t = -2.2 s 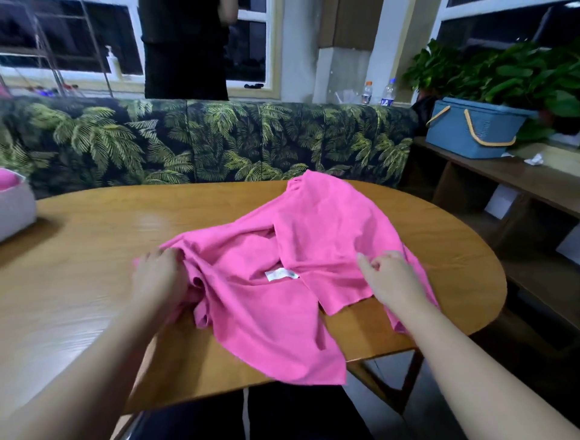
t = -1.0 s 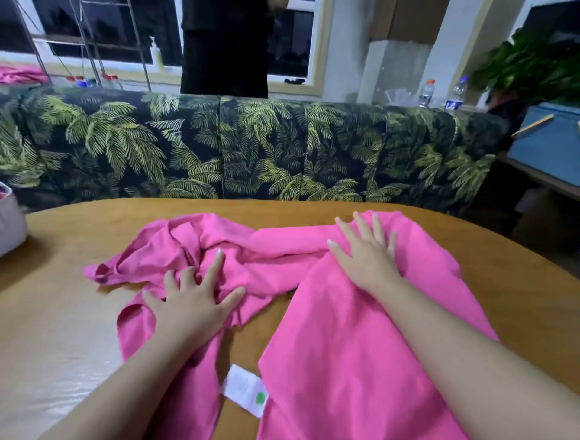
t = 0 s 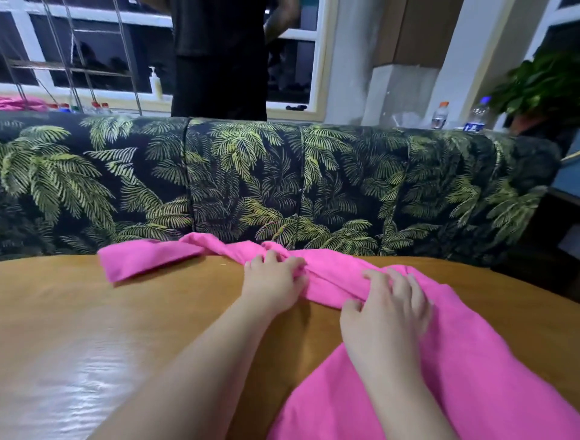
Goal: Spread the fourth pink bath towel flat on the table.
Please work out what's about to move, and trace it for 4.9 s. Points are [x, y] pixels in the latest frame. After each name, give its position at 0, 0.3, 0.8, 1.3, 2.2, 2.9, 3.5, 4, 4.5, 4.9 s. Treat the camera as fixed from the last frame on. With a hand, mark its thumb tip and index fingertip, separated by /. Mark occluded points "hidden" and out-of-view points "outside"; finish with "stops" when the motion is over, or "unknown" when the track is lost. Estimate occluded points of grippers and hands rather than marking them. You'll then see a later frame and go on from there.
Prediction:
pink bath towel: [399, 331] [370, 356] [338, 390] [271, 435] [254, 393] [253, 378] [255, 381] [271, 365] [242, 431] outside
left hand: [304, 273]/[301, 257] [303, 257]/[302, 254] [286, 314]/[286, 332] [135, 364]/[162, 321] [235, 272]/[232, 266] [207, 266]/[210, 245] [240, 274]/[224, 249] [207, 261]/[201, 253] [192, 318]/[175, 278] [90, 290]/[82, 262]
right hand: [353, 313]/[363, 283] [378, 303]/[413, 290] [342, 294]/[343, 300] [295, 321]/[282, 320] [250, 284]/[262, 257] [291, 278]/[285, 251] [274, 280]/[280, 266] [351, 263]/[350, 261] [313, 312]/[323, 283] [350, 272]/[351, 259]

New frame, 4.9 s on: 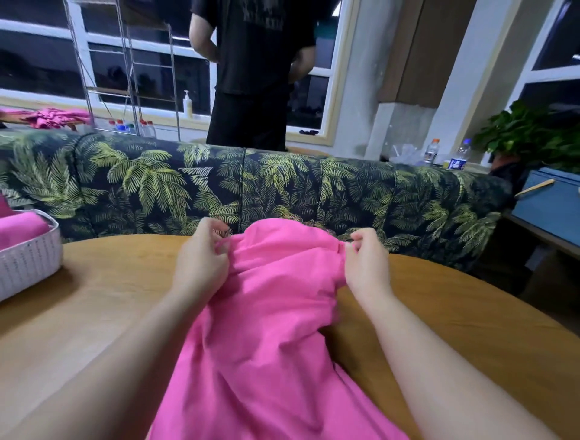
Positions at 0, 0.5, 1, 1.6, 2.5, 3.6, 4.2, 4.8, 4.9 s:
pink bath towel: [267, 340] [257, 421] outside [292, 435] outside outside outside [315, 342] [314, 336]
left hand: [228, 240]/[226, 226] [203, 355]/[205, 319] [163, 368]/[156, 333] [292, 353]/[301, 321] [224, 346]/[235, 321] outside/[153, 353] [237, 359]/[238, 345] [300, 261]/[311, 241] [291, 261]/[307, 249]
right hand: [349, 243]/[350, 237] [322, 371]/[329, 352] [339, 407]/[337, 410] [330, 311]/[310, 292] [388, 421]/[395, 376] outside [357, 375]/[354, 371] [317, 274]/[308, 270] [318, 275]/[310, 273]

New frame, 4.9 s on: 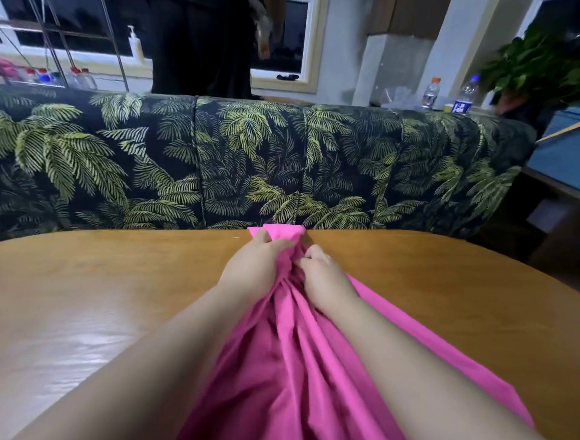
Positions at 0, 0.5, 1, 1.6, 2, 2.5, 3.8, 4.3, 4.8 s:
pink bath towel: [308, 358] [287, 322] [302, 315] [321, 303] [313, 287] [318, 284] [211, 298] [212, 300] [269, 312]
left hand: [271, 259]/[292, 239] [199, 247]/[197, 236] [269, 270]/[261, 241] [214, 253]/[193, 229] [231, 259]/[234, 246] [248, 217]/[233, 213] [114, 237]/[98, 218] [91, 228]/[82, 215] [260, 253]/[245, 232]
right hand: [309, 272]/[299, 268] [367, 233]/[363, 211] [336, 229]/[340, 228] [253, 229]/[259, 225] [254, 239]/[255, 225] [260, 212]/[263, 206] [198, 250]/[212, 229] [198, 252]/[208, 231] [325, 238]/[340, 229]

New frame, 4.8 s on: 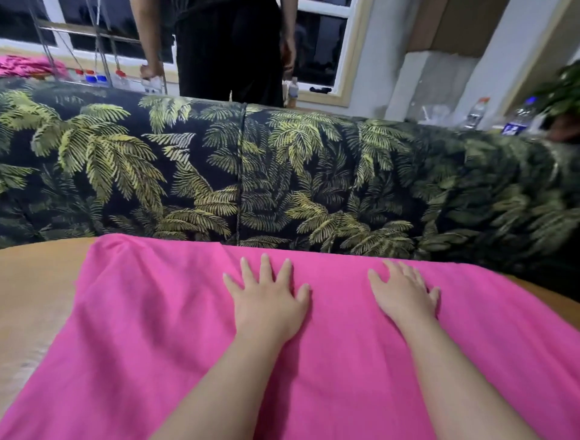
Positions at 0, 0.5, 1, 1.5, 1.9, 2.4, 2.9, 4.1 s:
pink bath towel: [308, 349] [328, 350] [330, 345] [332, 350] [330, 345] [324, 346] stops
left hand: [305, 280]/[287, 254] [330, 293]/[321, 269] [338, 314]/[334, 309] stops
right hand: [376, 268]/[390, 258] [498, 283]/[518, 286] [494, 272]/[484, 253] [511, 290]/[515, 289] [513, 283]/[523, 289] [465, 271]/[468, 258] [460, 271]/[490, 257] [438, 277]/[447, 274]

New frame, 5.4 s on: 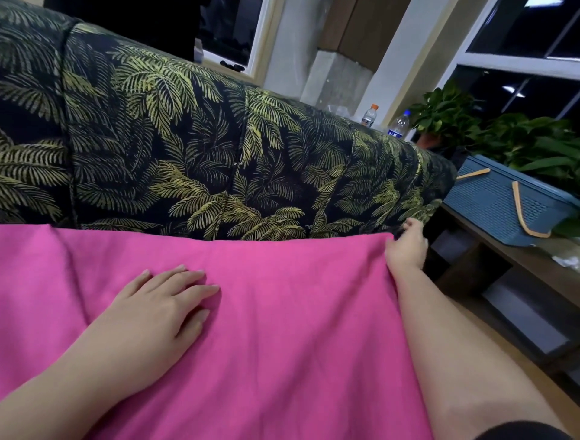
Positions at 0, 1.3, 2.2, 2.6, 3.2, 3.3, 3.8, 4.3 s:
pink bath towel: [217, 340] outside outside outside outside outside outside hidden
right hand: [396, 240]/[409, 222] outside outside outside outside outside outside unknown

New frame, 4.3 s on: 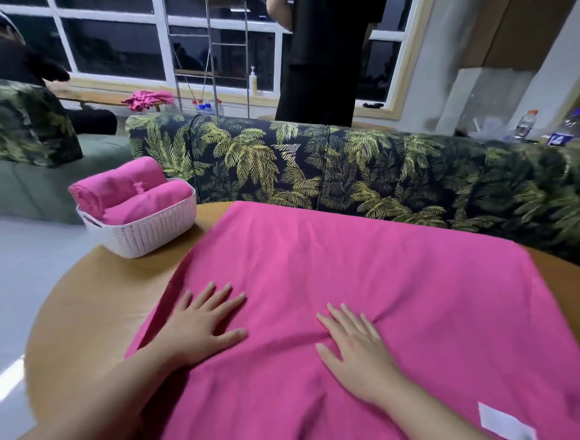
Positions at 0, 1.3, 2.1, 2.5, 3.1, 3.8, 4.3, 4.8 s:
pink bath towel: [358, 322] [399, 395] [379, 400] [372, 385] [363, 385] [398, 396] [396, 406] [381, 381]
left hand: [244, 337]/[247, 291] [216, 392]/[215, 332] [133, 331]/[127, 297] [116, 381]/[111, 355] outside/[388, 388] outside/[399, 416] outside [261, 391]/[256, 346]
right hand: [323, 347]/[315, 305] [297, 415]/[290, 381] [301, 417]/[293, 386] [314, 412]/[313, 381] outside/[510, 402] outside [502, 423]/[504, 378] [455, 419]/[466, 377]

